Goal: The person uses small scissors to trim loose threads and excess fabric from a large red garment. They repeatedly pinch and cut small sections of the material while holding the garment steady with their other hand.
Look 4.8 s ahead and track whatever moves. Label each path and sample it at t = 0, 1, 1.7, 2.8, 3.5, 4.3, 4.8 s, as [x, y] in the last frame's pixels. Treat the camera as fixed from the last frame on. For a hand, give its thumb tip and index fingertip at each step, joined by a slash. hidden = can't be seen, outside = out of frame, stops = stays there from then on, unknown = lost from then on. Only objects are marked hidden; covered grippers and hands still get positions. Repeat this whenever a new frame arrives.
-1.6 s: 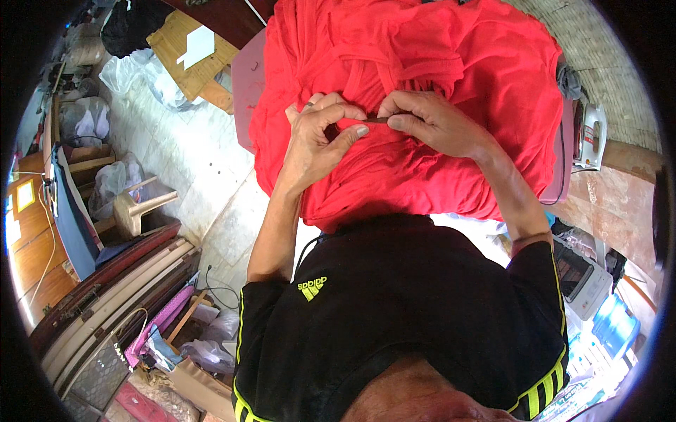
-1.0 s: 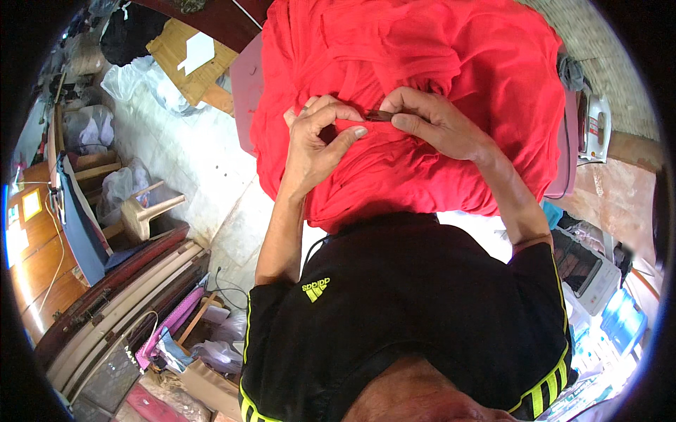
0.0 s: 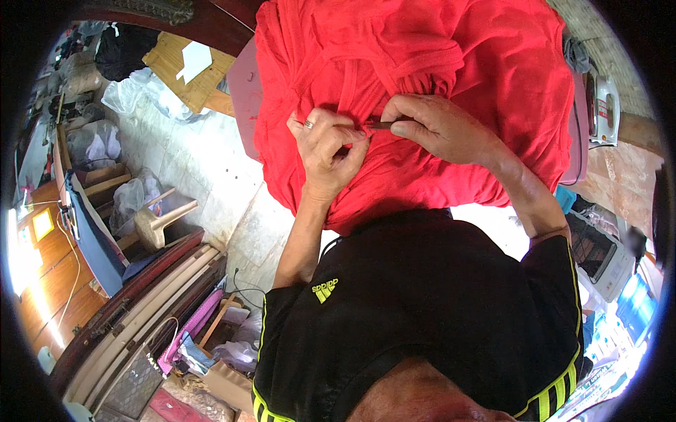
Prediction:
small thread snips: [384, 124] [391, 132] [389, 136] [389, 130] [401, 110] [399, 90] [399, 108]
large red garment: [412, 93] [412, 96] [408, 97] [413, 95] [413, 82] [405, 81] [406, 84]
left hand: [363, 137]/[355, 142] [361, 139]/[354, 147] [365, 138]/[359, 141] [360, 140]/[353, 145] [370, 131]/[361, 116] [369, 121]/[366, 109] [369, 121]/[367, 109]
right hand: [394, 131]/[392, 123] [398, 139]/[400, 131] [395, 140]/[400, 132] [380, 134]/[383, 128] [382, 123]/[379, 118] [403, 104]/[394, 91] [402, 121]/[396, 110]

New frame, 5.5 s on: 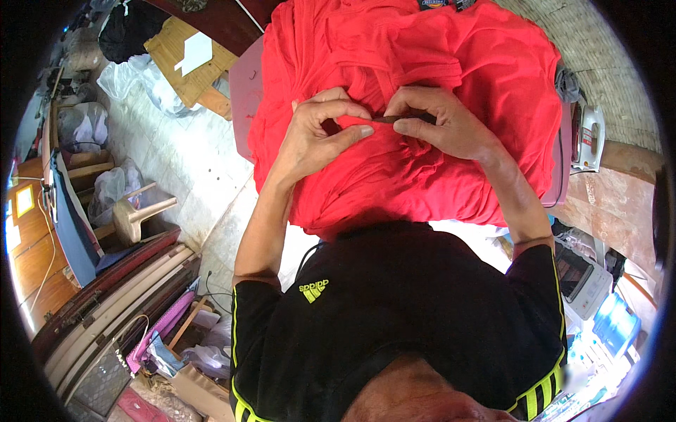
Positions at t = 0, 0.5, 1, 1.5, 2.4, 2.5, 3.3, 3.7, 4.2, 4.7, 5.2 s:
small thread snips: [395, 119] [388, 113] [398, 106] [389, 126] [397, 116] [400, 113] [435, 128] stops
large red garment: [404, 105] [405, 106] [409, 110] [413, 105] [412, 110] [413, 112] [414, 125] [411, 117] [411, 123] stops
left hand: [367, 134]/[366, 121] [366, 131]/[366, 116] [362, 124]/[357, 126] [350, 129]/[349, 134] [358, 118]/[353, 108] [354, 106]/[352, 93] [304, 148]/[305, 146] [397, 155]/[394, 153] [349, 123]/[350, 122] [402, 140]/[400, 127] [266, 160]/[263, 153]
right hand: [394, 128]/[389, 123] [372, 128]/[378, 123] [377, 112]/[382, 115] [397, 133]/[396, 125] [383, 136]/[383, 120] [390, 136]/[391, 125] [422, 138]/[424, 143] [425, 143]/[425, 144] stops

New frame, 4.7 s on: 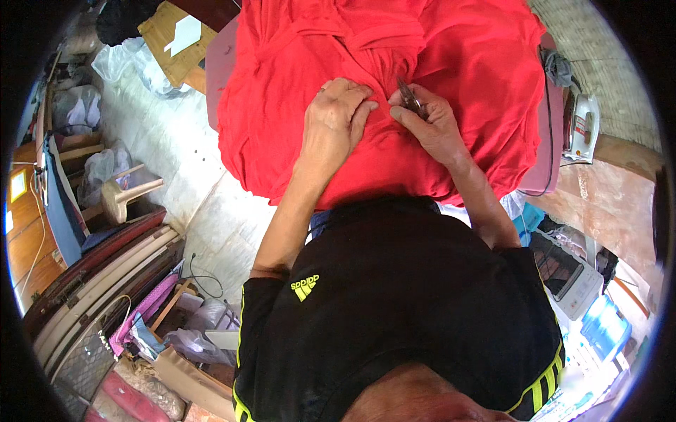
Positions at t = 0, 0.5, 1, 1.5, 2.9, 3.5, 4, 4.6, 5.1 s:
small thread snips: [409, 97] [408, 99] [411, 99] [397, 98] [382, 102] [413, 108] [412, 105] [415, 104] [406, 101]
large red garment: [382, 90] [381, 89] [382, 93] [381, 76] [383, 83] [374, 86] [364, 85] [373, 93] [383, 88]
left hand: [370, 107]/[368, 93] [229, 124]/[226, 117] [366, 128]/[359, 107] [359, 111]/[358, 96] [358, 115]/[354, 105] [379, 158]/[378, 154] [281, 117]/[274, 109] [311, 144]/[306, 137] [289, 133]/[283, 126]
right hand: [391, 110]/[391, 108] [390, 113]/[391, 111] [392, 112]/[388, 102] [369, 106]/[368, 93] [389, 108]/[389, 99] [392, 120]/[399, 110] [390, 111]/[397, 106] [391, 110]/[393, 101] [382, 104]/[383, 104]

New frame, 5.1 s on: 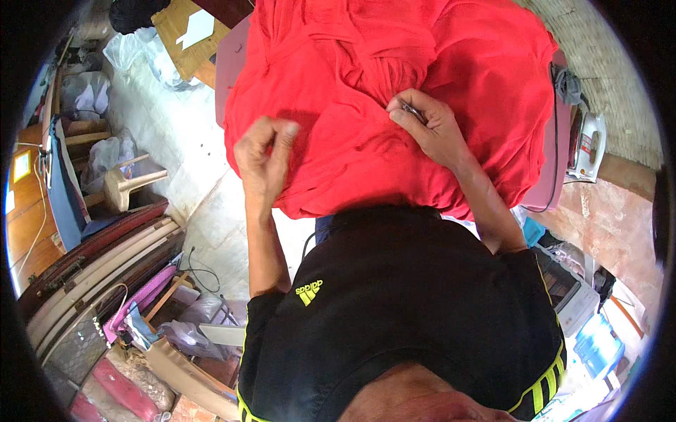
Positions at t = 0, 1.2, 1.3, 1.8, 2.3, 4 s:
small thread snips: [413, 112] [367, 151] [368, 150] [377, 141] [358, 132] outside
large red garment: [391, 97] [390, 101] [391, 97] [390, 91] [385, 92] [390, 73]
left hand: [295, 137]/[289, 130] [317, 119]/[320, 115] [320, 120]/[323, 112] [329, 122]/[324, 115] [329, 125]/[318, 119] [426, 97]/[409, 36]
right hand: [389, 114]/[391, 114] [370, 146]/[370, 136] [372, 142]/[370, 134] [382, 135]/[372, 125] [353, 134]/[351, 115] outside

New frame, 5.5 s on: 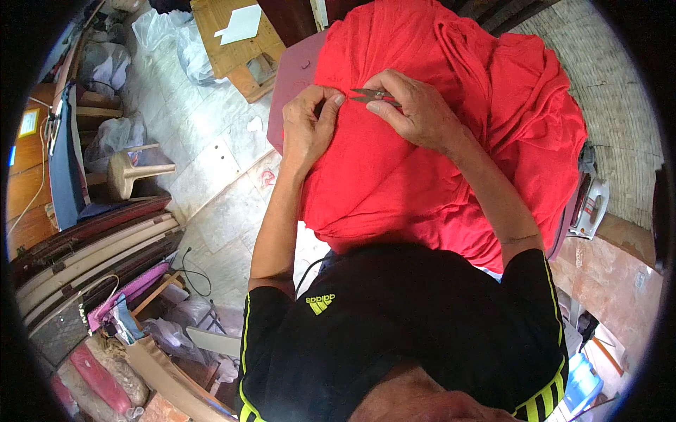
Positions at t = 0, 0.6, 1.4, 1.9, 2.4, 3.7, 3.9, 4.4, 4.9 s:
small thread snips: [374, 95] [357, 98] [359, 94] [374, 97] [376, 94] [392, 92] [408, 103] [398, 120] [403, 113]
left hand: [339, 96]/[336, 97] [332, 91]/[326, 91] [313, 95]/[310, 87] [334, 101]/[333, 99] [337, 104]/[337, 99] [356, 109]/[352, 101] [364, 116]/[364, 114] [362, 109]/[363, 116] [372, 127]/[370, 109]
right hand: [370, 107]/[372, 90] [361, 104]/[367, 94] [366, 101]/[369, 93] [373, 107]/[373, 95] [374, 104]/[371, 93] [386, 102]/[389, 92] [396, 116]/[401, 101] [404, 129]/[403, 115] [412, 118]/[402, 109]

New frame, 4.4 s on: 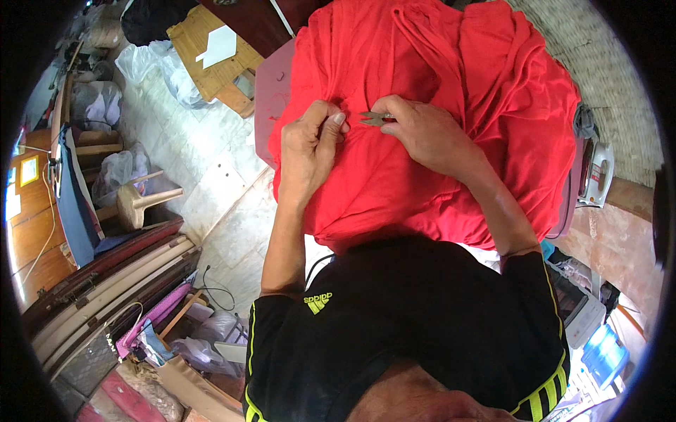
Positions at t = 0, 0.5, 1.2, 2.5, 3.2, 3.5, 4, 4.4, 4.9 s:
small thread snips: [377, 119] [380, 111] [384, 115] [393, 122] [345, 143] [342, 146] [394, 110] [407, 110] [395, 118]
large red garment: [423, 121] [422, 126] [428, 127] [417, 136] [413, 135] [411, 139] [413, 132] [428, 127] [435, 125]
left hand: [338, 115]/[341, 122] [351, 132]/[344, 114] [355, 121]/[356, 121] [337, 154]/[347, 144] [321, 151]/[322, 142] [307, 149]/[310, 143] [321, 160]/[316, 152] [334, 136]/[338, 128] [342, 105]/[344, 95]
right hand: [384, 127]/[381, 113] [390, 114]/[379, 108] [388, 124]/[384, 109] [388, 129]/[384, 112] [350, 149]/[353, 139] [349, 150]/[350, 142] [385, 126]/[386, 100] [392, 122]/[394, 108] [399, 122]/[406, 118]

